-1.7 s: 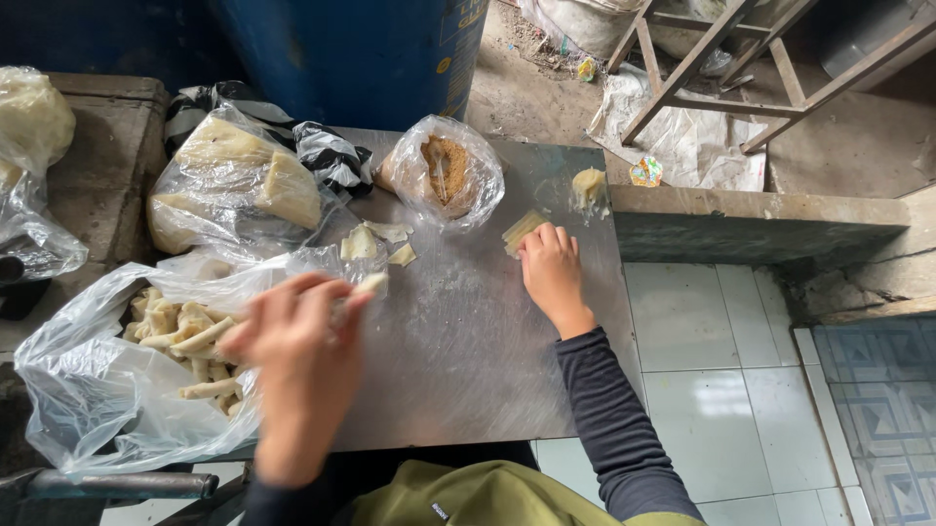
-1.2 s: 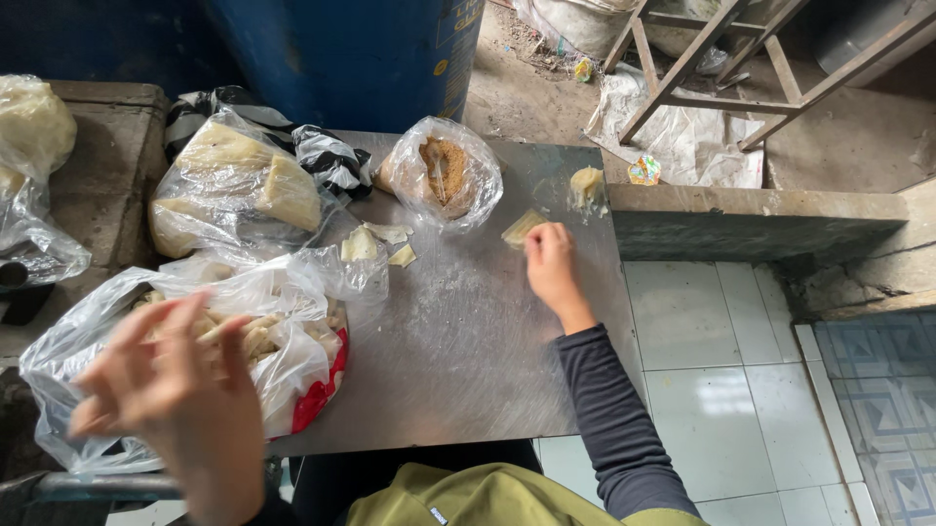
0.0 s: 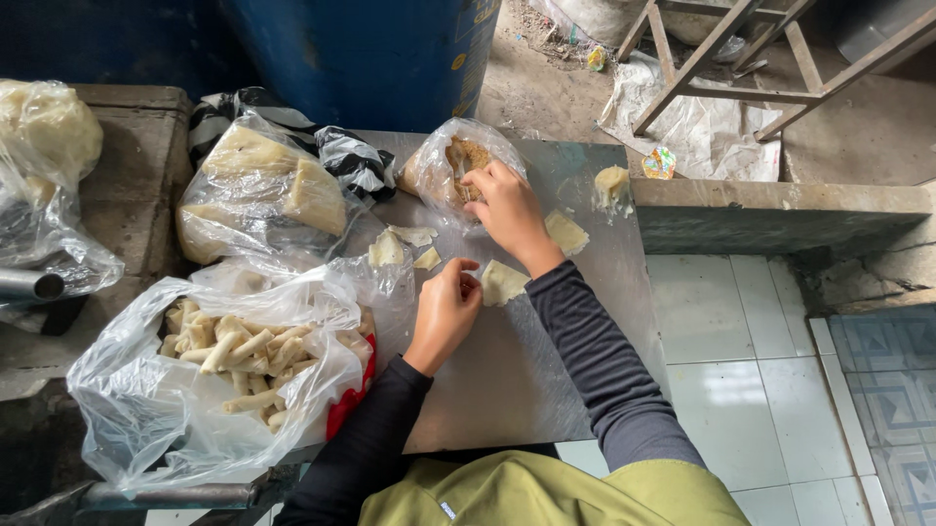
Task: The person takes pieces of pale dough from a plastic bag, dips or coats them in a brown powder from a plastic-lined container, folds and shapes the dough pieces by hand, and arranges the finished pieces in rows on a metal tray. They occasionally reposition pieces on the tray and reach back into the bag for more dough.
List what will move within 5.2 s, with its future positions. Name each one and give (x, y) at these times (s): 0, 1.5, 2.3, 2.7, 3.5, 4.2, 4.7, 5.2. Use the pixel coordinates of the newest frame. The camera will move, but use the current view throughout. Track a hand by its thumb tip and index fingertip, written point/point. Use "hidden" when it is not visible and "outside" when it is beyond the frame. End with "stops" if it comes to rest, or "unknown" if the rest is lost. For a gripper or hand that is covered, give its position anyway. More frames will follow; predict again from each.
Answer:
small clear plastic spoon: (464, 175) (514, 200) (506, 300) (544, 265) (465, 173) stops
left hand: (475, 287)/(473, 267) (472, 283)/(466, 265) (475, 282)/(468, 263) (474, 281)/(475, 267) (489, 293)/(489, 291) (484, 300)/(485, 299) (485, 291)/(485, 290) (490, 281)/(480, 272)
right hand: (468, 202)/(466, 183) (557, 197)/(546, 198) (536, 331)/(521, 315) (579, 282)/(572, 270) (523, 286)/(528, 281) (519, 280)/(524, 274) (500, 306)/(500, 288) (499, 276)/(507, 266)

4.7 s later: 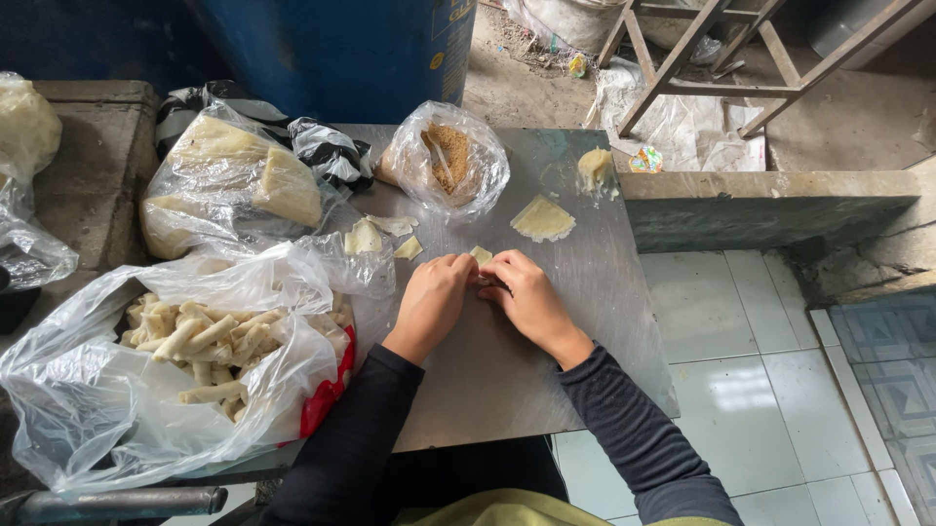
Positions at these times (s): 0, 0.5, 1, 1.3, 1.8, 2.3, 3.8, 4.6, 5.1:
pale dough wrapper: (543, 219) (543, 219) (543, 219) (543, 219) (543, 219) (543, 219) (532, 219) (493, 261) (487, 258)
left hand: (468, 276)/(469, 274) (474, 267)/(463, 258) (475, 264)/(469, 264) (471, 260)/(473, 259) (478, 254)/(472, 249) (469, 260)/(462, 255) (167, 327)/(138, 318) (477, 270)/(453, 261) (475, 269)/(456, 259)
right hand: (485, 291)/(484, 272) (483, 262)/(491, 252) (487, 259)/(490, 259) (486, 257)/(491, 252) (483, 246)/(491, 243) (485, 257)/(492, 254) (537, 219)/(540, 216) (516, 209)/(515, 205) (449, 187)/(445, 168)

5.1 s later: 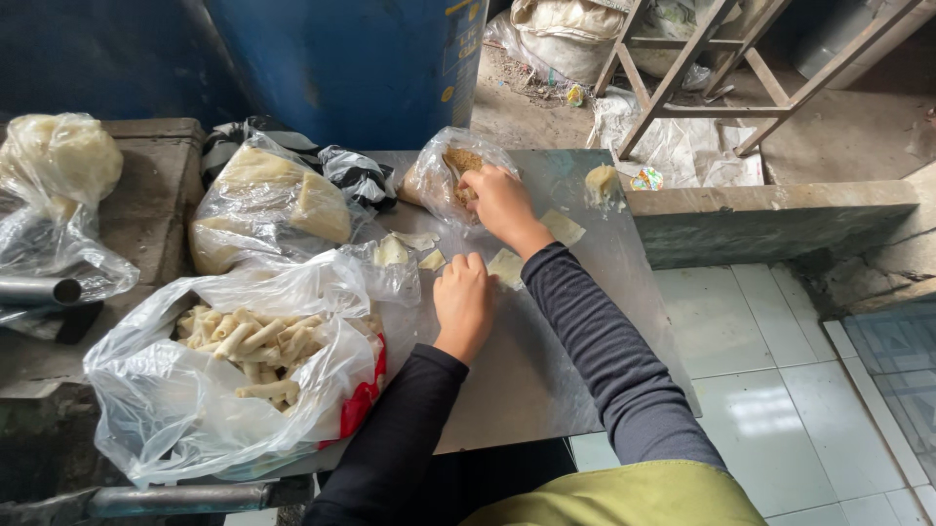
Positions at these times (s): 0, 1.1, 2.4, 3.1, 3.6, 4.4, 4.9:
small clear plastic spoon: (461, 178) (468, 169) (525, 277) (506, 193) (511, 187) (536, 263) (464, 181)
right hand: (468, 204)/(464, 186) (468, 151)/(470, 152) (555, 281)/(547, 275) (535, 184)/(528, 182) (542, 168)/(532, 173) (566, 270)/(562, 264) (512, 223)/(519, 207)

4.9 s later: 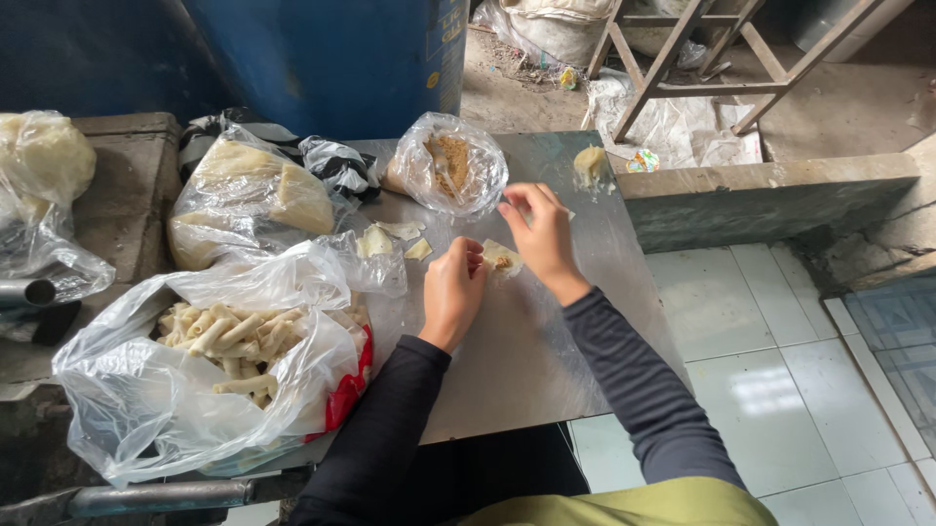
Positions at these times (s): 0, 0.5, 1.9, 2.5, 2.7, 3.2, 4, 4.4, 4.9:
pale dough wrapper: (500, 260) (498, 257) (490, 254) (489, 251) (486, 247) (488, 256) (475, 231) (253, 289) hidden
pale dough wrapper: (565, 212) (565, 212) (565, 212) (565, 212) (565, 212) (565, 212) (567, 201) (567, 197) (489, 273)
left hand: (482, 261)/(475, 249) (483, 261)/(477, 248) (486, 262)/(480, 262) (487, 254)/(481, 253) (486, 249)/(477, 247) (484, 255)/(476, 254) (490, 226)/(479, 227) (258, 310)/(244, 317) (417, 300)/(407, 301)
right hand: (496, 208)/(503, 192) (517, 258)/(523, 254) (501, 261)/(504, 253) (497, 256)/(501, 248) (491, 246)/(503, 243) (496, 253)/(503, 249) (523, 221)/(530, 218) (573, 174)/(576, 178) (496, 225)/(496, 227)

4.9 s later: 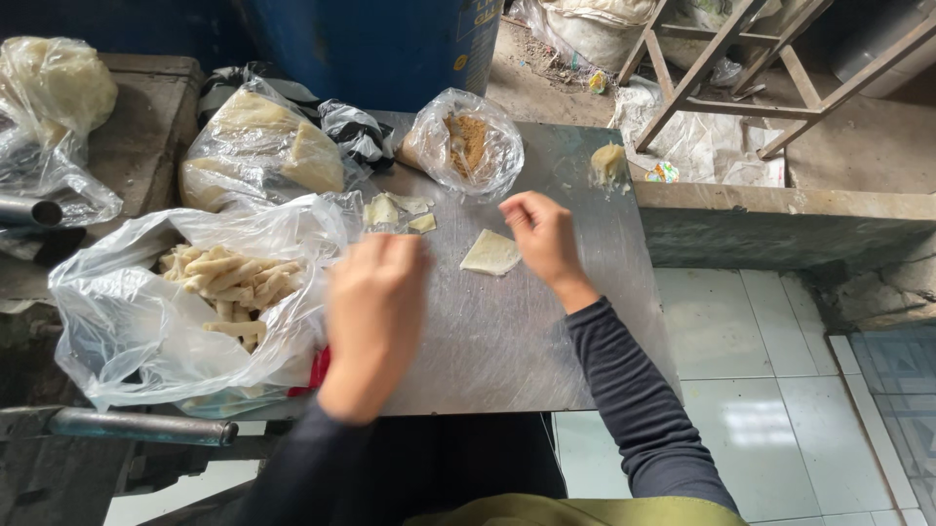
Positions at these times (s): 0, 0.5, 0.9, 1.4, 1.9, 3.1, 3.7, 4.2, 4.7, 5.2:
small clear plastic spoon: (464, 146) (464, 146) (465, 143) (459, 127) (465, 129) (504, 246) (503, 259) (496, 161) (463, 144) (463, 144)
left hand: (415, 269)/(406, 269) (477, 253)/(464, 251) (469, 246)/(458, 234) (473, 256)/(465, 232) (472, 254)/(460, 230) (458, 248)/(446, 225) (451, 240)/(453, 229) (459, 251)/(457, 230) (475, 257)/(470, 235) (480, 259)/(475, 233)
right hand: (504, 207)/(504, 209) (496, 175)/(496, 168) (469, 186)/(466, 167) (463, 108)/(455, 106) (460, 91)/(462, 100) (532, 241)/(524, 238) (532, 267)/(524, 260) (519, 175)/(510, 160) (513, 253)/(521, 242) (498, 262)/(496, 244)

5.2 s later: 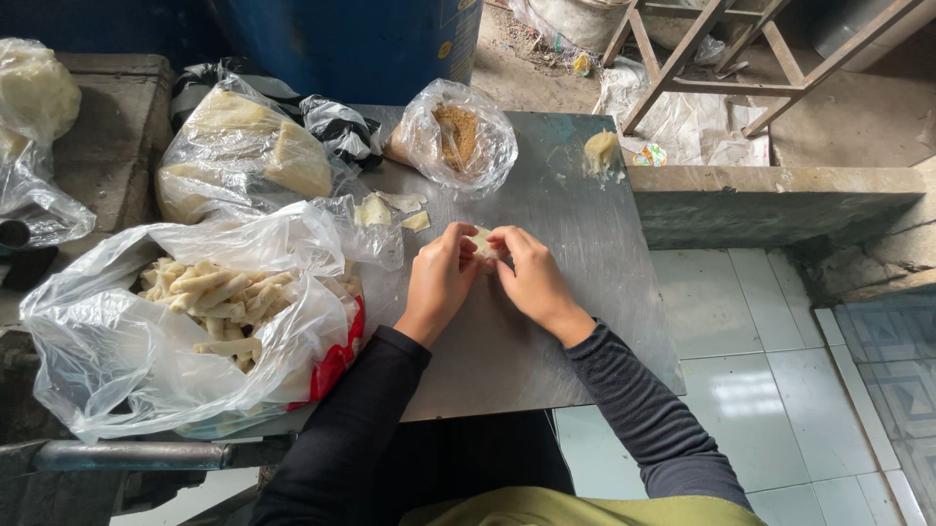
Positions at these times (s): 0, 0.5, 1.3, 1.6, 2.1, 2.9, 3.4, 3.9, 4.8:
pale dough wrapper: (483, 245) (480, 241) (480, 237) (480, 239) (479, 236) (480, 227) (479, 213) (456, 207) hidden
white and red plastic bag of dough rolls: (196, 321) (196, 321) (196, 321) (196, 321) (196, 321) (196, 321) (196, 321) (196, 321) (232, 323)
left hand: (478, 257)/(472, 231) (467, 252)/(466, 249) (474, 245)/(467, 244) (472, 246)/(471, 241) (478, 239)/(473, 233) (471, 229)/(468, 225) (474, 215)/(469, 210) (461, 211)/(460, 208) (140, 339)/(77, 305)
right hand: (496, 259)/(493, 241) (494, 264)/(487, 252) (486, 243)/(493, 239) (484, 244)/(492, 238) (485, 237)/(492, 232) (486, 223)/(489, 219) (505, 222)/(479, 208) (523, 206)/(507, 183) (322, 250)/(338, 281)

